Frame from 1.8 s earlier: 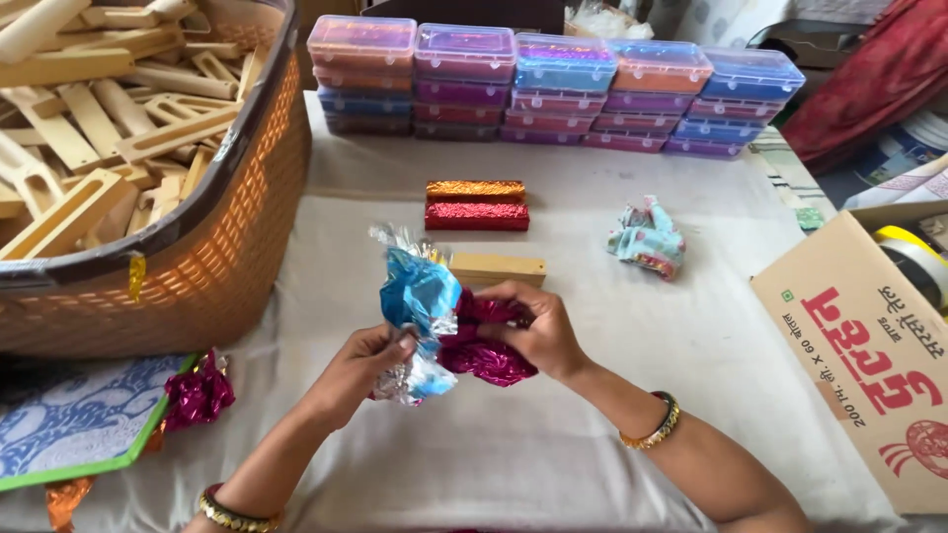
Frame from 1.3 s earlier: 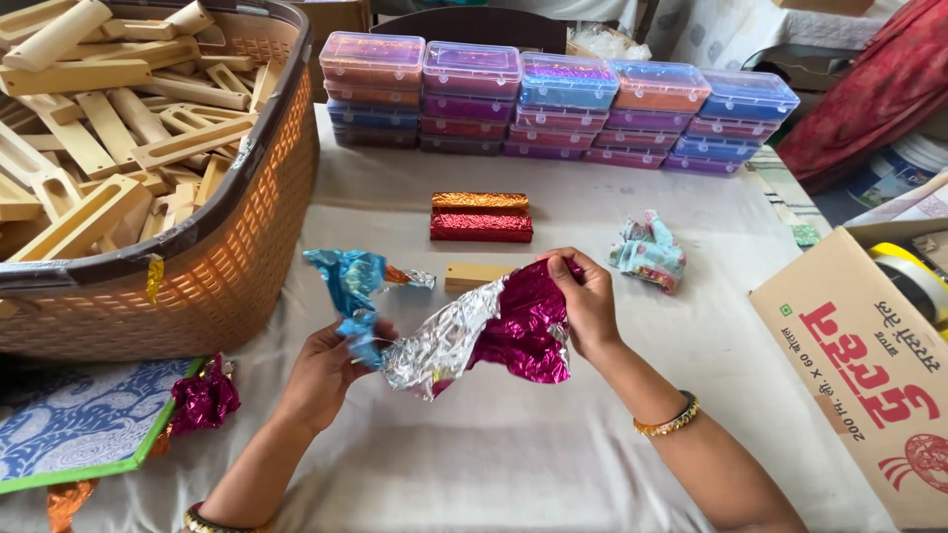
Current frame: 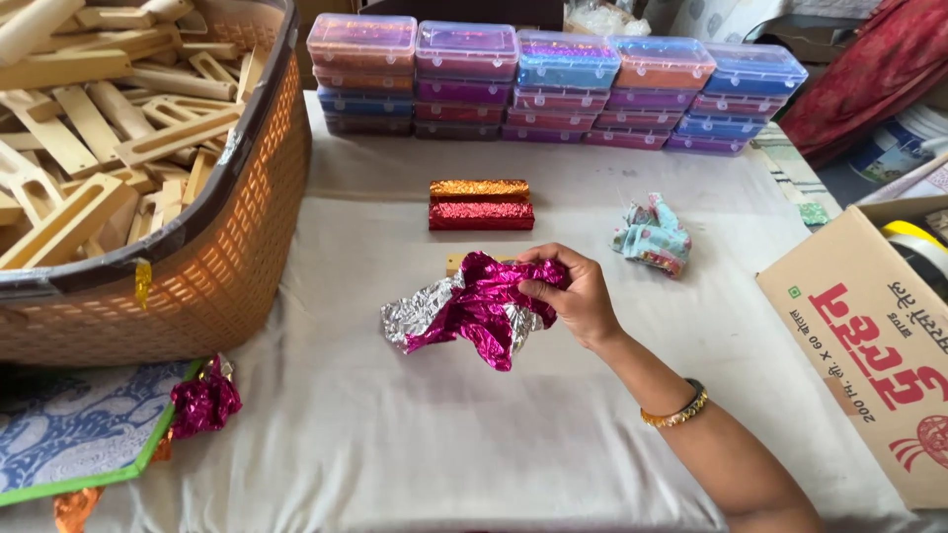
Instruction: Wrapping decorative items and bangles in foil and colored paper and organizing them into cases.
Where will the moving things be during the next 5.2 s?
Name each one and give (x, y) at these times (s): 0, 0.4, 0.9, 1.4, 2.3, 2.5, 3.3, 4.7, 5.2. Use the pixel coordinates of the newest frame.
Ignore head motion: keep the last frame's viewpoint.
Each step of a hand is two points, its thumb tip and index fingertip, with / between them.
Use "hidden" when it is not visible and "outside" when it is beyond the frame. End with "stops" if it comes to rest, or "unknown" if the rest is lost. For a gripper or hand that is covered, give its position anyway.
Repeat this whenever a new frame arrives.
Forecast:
magenta and silver foil sheet: (477, 308) (512, 312) (505, 268) (479, 264) (428, 252) (460, 269) (499, 252) (489, 324) (494, 318)
plain wooden block: (477, 264) (477, 264) hidden hidden (589, 227) (585, 212) (593, 210) stops
right hand: (519, 287)/(519, 264) (529, 297)/(529, 260) (564, 272)/(570, 253) (586, 255)/(591, 231) (605, 250)/(599, 222) (597, 232)/(594, 202) (583, 247)/(600, 235) (482, 348)/(471, 294) (515, 347)/(505, 288)

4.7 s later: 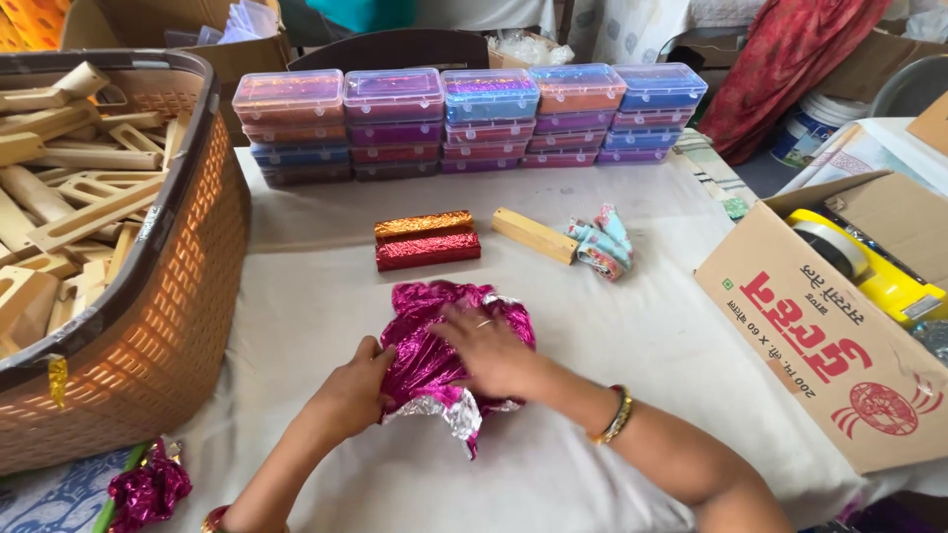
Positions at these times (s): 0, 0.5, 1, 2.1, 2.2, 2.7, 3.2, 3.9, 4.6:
magenta and silver foil sheet: (452, 355) (455, 348) (447, 346) (490, 407) (479, 415) (491, 427) (489, 423) (488, 425) (480, 429)
left hand: (385, 399)/(394, 346) (469, 348)/(486, 303) (457, 355)/(450, 303) (392, 334)/(425, 331) (389, 306)/(408, 283) (512, 427)/(513, 365) (509, 429)/(516, 367) (506, 432)/(518, 371) (516, 319)/(516, 313)
right hand: (441, 385)/(424, 331) (477, 377)/(460, 319) (479, 385)/(458, 321) (538, 317)/(535, 307) (523, 320)/(521, 314) (521, 329)/(523, 324) (535, 320)/(527, 314) (555, 308)/(552, 304) (537, 317)/(531, 300)

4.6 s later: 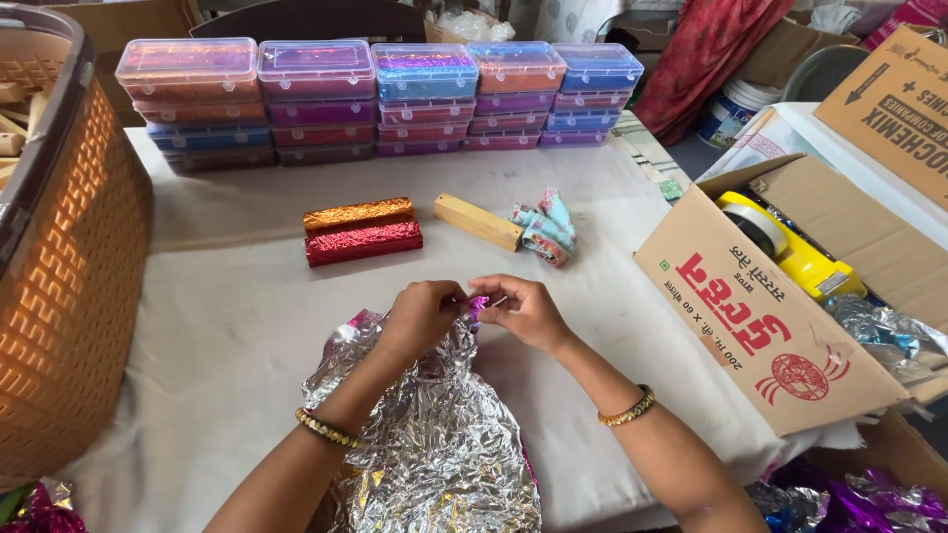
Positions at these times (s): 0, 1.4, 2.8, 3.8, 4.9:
left hand: (464, 305)/(463, 299) (466, 294)/(464, 305) (454, 311)/(451, 301) (470, 313)/(477, 302) (464, 334)/(472, 325)
right hand: (485, 303)/(478, 285) (482, 300)/(485, 273) (463, 342)/(460, 316) (496, 289)/(494, 284) (485, 308)/(486, 314)

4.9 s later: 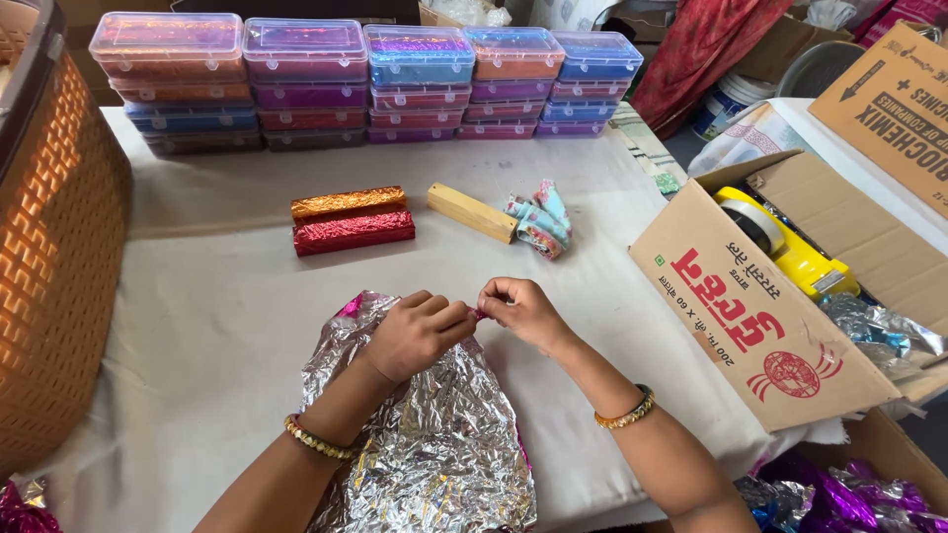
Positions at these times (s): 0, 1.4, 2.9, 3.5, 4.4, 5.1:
magenta and silver foil sheet: (427, 417) (424, 425) (415, 429) (416, 434) (427, 420) (427, 422)
tape scrap with magenta foil: hidden hidden (435, 328) (424, 346) (388, 315) (388, 324)
left hand: (459, 332)/(467, 322) (462, 319)/(457, 314) (442, 312)/(440, 299) (450, 333)/(446, 314) (450, 289)/(448, 290) (455, 288)/(452, 295)
right hand: (480, 305)/(481, 311) (474, 272)/(476, 272) (449, 331)/(436, 302) (424, 344)/(434, 283) (465, 297)/(462, 279) (469, 291)/(469, 287)

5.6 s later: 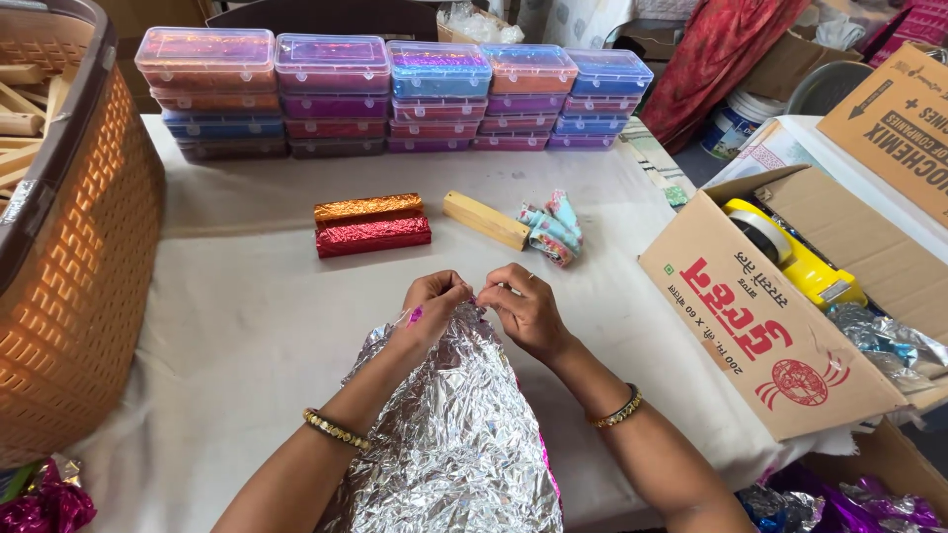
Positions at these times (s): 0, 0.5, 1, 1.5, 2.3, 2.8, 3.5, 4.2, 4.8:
magenta and silver foil sheet: (449, 425) (448, 425) (448, 425) (446, 425) (441, 419) (437, 423) (435, 425) (430, 357) (421, 386)
tape scrap with magenta foil: (410, 315) (412, 319) (408, 313) (401, 310) (432, 331) (436, 337) (430, 328) (409, 404) (354, 431)
left hand: (469, 286)/(465, 300) (466, 280)/(463, 294) (464, 282)/(459, 295) (459, 279)/(456, 291) (454, 299)/(441, 281) (453, 306)/(446, 288) (452, 295)/(442, 283) (442, 359)/(444, 336) (407, 398)/(404, 340)
right hand: (490, 298)/(483, 302) (480, 296)/(480, 284) (481, 302)/(485, 298) (483, 306)/(492, 305) (437, 316)/(433, 312) (431, 312)/(423, 300) (435, 309)/(441, 250) (456, 292)/(466, 246) (410, 366)/(395, 313)

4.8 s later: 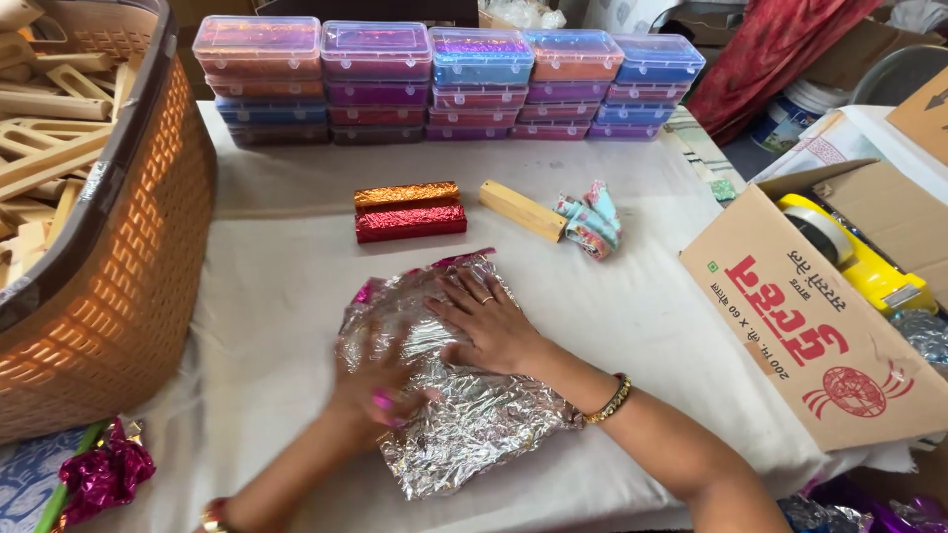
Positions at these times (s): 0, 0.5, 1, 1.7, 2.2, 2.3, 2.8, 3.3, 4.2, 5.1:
magenta and silver foil sheet: (452, 370) (445, 363) (408, 346) (379, 360) (383, 356) (390, 360) (400, 365) (402, 364) (388, 364) (426, 377)
tape scrap with magenta foil: (387, 410) (413, 340) (325, 383) (386, 412) (375, 412) (375, 414) (376, 413) (378, 417) (252, 336) (284, 382)
left hand: (438, 382)/(437, 325) (451, 323)/(453, 280) (357, 357)/(324, 323) (437, 416)/(439, 348) (435, 411)/(434, 342) (436, 410)/(435, 341) (436, 410)/(435, 340) (435, 410)/(429, 342) (317, 337)/(293, 290) (321, 345)/(343, 278)
right hand: (442, 351)/(429, 298) (443, 361)/(435, 303) (484, 399)/(459, 337) (456, 386)/(438, 333) (502, 372)/(489, 330) (526, 347)/(518, 303) (560, 323)/(551, 321) (461, 361)/(450, 311) (436, 375)/(432, 315) (468, 408)/(405, 370)

